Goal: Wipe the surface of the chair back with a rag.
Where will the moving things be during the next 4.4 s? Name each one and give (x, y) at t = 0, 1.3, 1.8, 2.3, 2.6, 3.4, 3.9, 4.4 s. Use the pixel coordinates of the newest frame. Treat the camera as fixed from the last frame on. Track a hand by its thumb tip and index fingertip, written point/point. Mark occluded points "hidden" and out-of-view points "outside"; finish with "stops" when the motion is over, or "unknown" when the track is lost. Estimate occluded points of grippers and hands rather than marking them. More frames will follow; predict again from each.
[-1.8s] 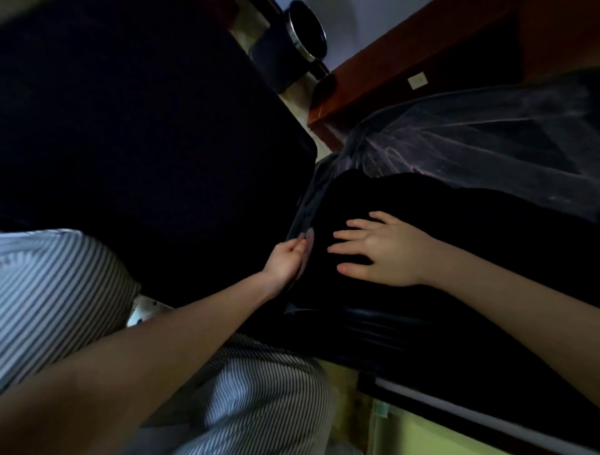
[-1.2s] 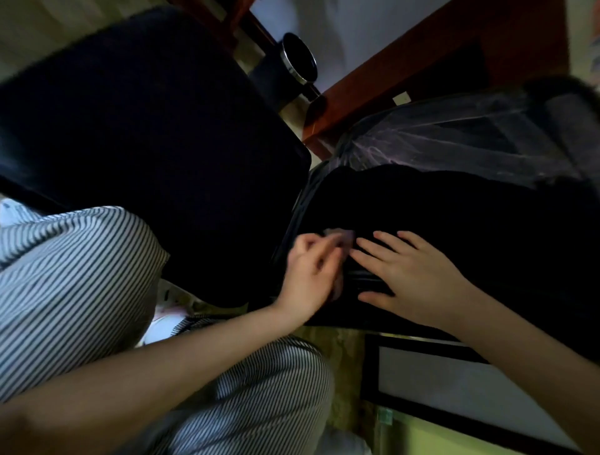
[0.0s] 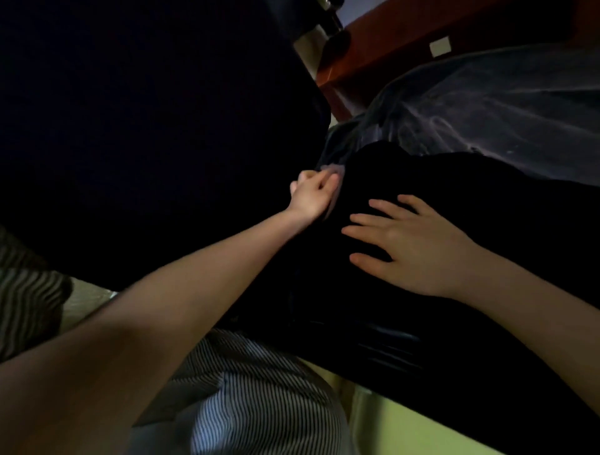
small grey-brown rag: (335, 182) (349, 157) (327, 182) (306, 226) (291, 259) (289, 324) (264, 303) (328, 379)
left hand: (332, 174)/(335, 175) (343, 155)/(344, 146) (329, 182)/(325, 177) (305, 228)/(309, 208) (287, 266)/(287, 251) (293, 297)/(298, 282) (264, 332)/(267, 305) (333, 380)/(335, 340)
right hand: (343, 251)/(332, 219) (353, 246)/(329, 225) (347, 246)/(327, 224) (342, 248)/(327, 222) (343, 249)/(326, 223) (396, 420)/(359, 313) (403, 377)/(344, 329) (397, 377)/(344, 321)

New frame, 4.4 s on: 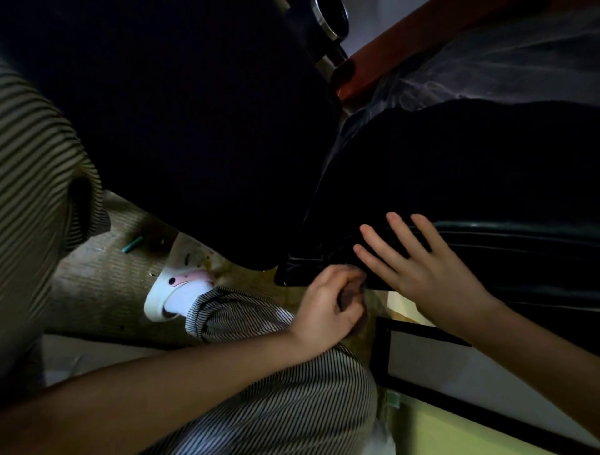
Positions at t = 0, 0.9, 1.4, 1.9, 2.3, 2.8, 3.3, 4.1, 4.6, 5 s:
small grey-brown rag: (354, 296) (296, 271) (354, 284) (316, 261) (312, 251) (302, 287) (326, 286) (289, 303) (351, 307) (363, 306)
black leather swivel chair: (342, 174) (342, 174) (342, 174) (342, 174) (342, 174) (342, 174) (342, 174) (346, 172) (364, 171) (365, 172)
left hand: (358, 293)/(359, 266) (298, 276)/(296, 259) (351, 301)/(353, 271) (313, 262)/(314, 244) (313, 271)/(312, 258) (302, 258)/(297, 255) (323, 271)/(321, 256) (288, 290)/(285, 273) (352, 283)/(349, 270) (384, 284)/(386, 261)
right hand: (412, 267)/(365, 232) (413, 266)/(365, 232) (403, 263)/(367, 232) (407, 283)/(384, 256) (401, 284)/(391, 262) (396, 283)/(386, 273) (399, 283)/(386, 276) (425, 281)/(408, 259) (440, 274)/(425, 262) (432, 287)/(420, 269)

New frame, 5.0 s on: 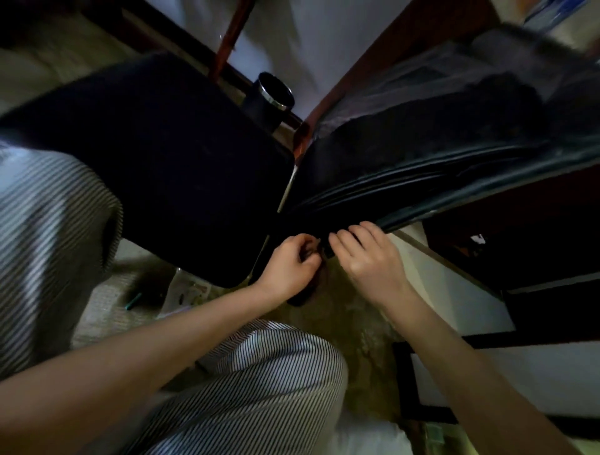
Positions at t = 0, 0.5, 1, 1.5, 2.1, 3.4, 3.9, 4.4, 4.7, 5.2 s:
small grey-brown rag: (308, 274) (442, 224) (490, 175) (469, 136) (344, 180) (595, 138) (347, 189) (287, 189) (236, 235) (197, 263)
black leather swivel chair: (309, 188) (331, 171) (350, 165) (336, 191) (346, 175) (329, 180) (283, 217) (276, 181) (270, 194) (270, 190)
left hand: (318, 250)/(319, 235) (455, 196)/(461, 172) (506, 182)/(513, 151) (476, 142)/(478, 132) (354, 174)/(360, 167) (589, 156)/outside (338, 205)/(370, 202) (283, 219)/(319, 214) (238, 257)/(266, 249) (198, 271)/(203, 236)
right hand: (343, 235)/(338, 229) (468, 219)/(471, 176) (501, 204)/(572, 126) (548, 175)/outside (485, 190)/(599, 113) (536, 166)/outside (516, 138)/(572, 60) (376, 205)/(362, 153) (376, 201)/(344, 160) (322, 218)/(302, 201)

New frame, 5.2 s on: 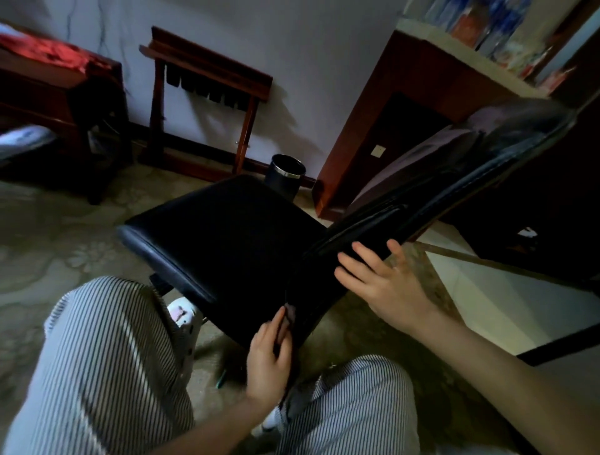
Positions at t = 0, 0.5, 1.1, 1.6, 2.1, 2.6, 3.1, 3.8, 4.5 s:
small grey-brown rag: (286, 324) (287, 350) (290, 372) (348, 301) (405, 240) (530, 127) (525, 96) (543, 132) (513, 122)
black leather swivel chair: (319, 253) (305, 266) (307, 263) (315, 258) (326, 255) (382, 241) (404, 216) (443, 189) (427, 185)
left hand: (288, 330)/(285, 302) (289, 355)/(277, 324) (280, 350)/(278, 334) (346, 281)/(345, 263) (411, 230)/(415, 190) (541, 125)/(572, 104) (536, 95)/(553, 79) (546, 127)/(577, 132) (509, 117)/(534, 103)
right hand: (369, 267)/(350, 258) (359, 263)/(351, 260) (361, 262)/(349, 258) (366, 266)/(342, 247) (438, 245)/(432, 194) (522, 178)/(567, 126) (473, 169)/(531, 130) (561, 130)/(587, 111) (518, 134)/(554, 105)

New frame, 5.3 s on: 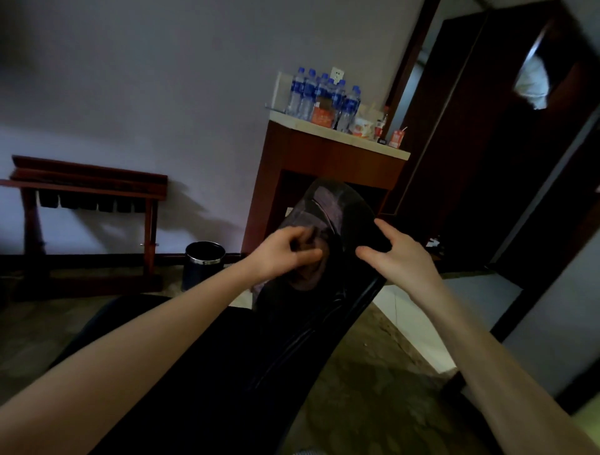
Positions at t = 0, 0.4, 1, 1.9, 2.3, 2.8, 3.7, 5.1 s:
small grey-brown rag: (308, 261) (317, 205) (340, 199) (341, 221) (328, 210) (328, 272) (301, 252) (292, 257)
black leather swivel chair: (267, 338) (275, 317) (290, 304) (282, 317) (285, 315) (266, 318) (275, 329) (284, 303)
left hand: (322, 254)/(320, 246) (326, 187)/(313, 188) (337, 188)/(338, 193) (347, 229)/(342, 218) (336, 213)/(329, 209) (342, 276)/(343, 264) (303, 242)/(300, 242) (297, 255)/(290, 254)
right hand: (353, 244)/(371, 210) (357, 206)/(359, 198) (351, 210)/(354, 194) (368, 214)/(368, 199) (364, 209)/(362, 202) (361, 209)/(357, 207) (328, 228)/(321, 218) (329, 239)/(316, 239)

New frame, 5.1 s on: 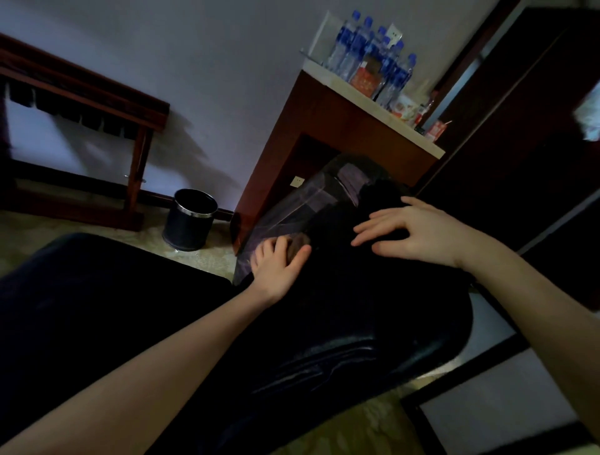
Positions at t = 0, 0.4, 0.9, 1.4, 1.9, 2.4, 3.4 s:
small grey-brown rag: (296, 247) (329, 246) (306, 240) (264, 301) (299, 265) (269, 253) (274, 255)
black leather swivel chair: (277, 324) (276, 330) (258, 349) (206, 393) (235, 351) (244, 313) (230, 311)
left hand: (305, 247)/(294, 242) (336, 248)/(336, 223) (310, 236)/(313, 233) (280, 316)/(290, 296) (313, 268)/(313, 259) (280, 252)/(277, 249) (277, 254)/(277, 246)
right hand: (362, 248)/(346, 245) (359, 262)/(341, 253) (345, 284)/(316, 274) (321, 293)/(298, 274) (297, 298)/(300, 272) (298, 278)/(287, 267) (297, 284)/(280, 276)

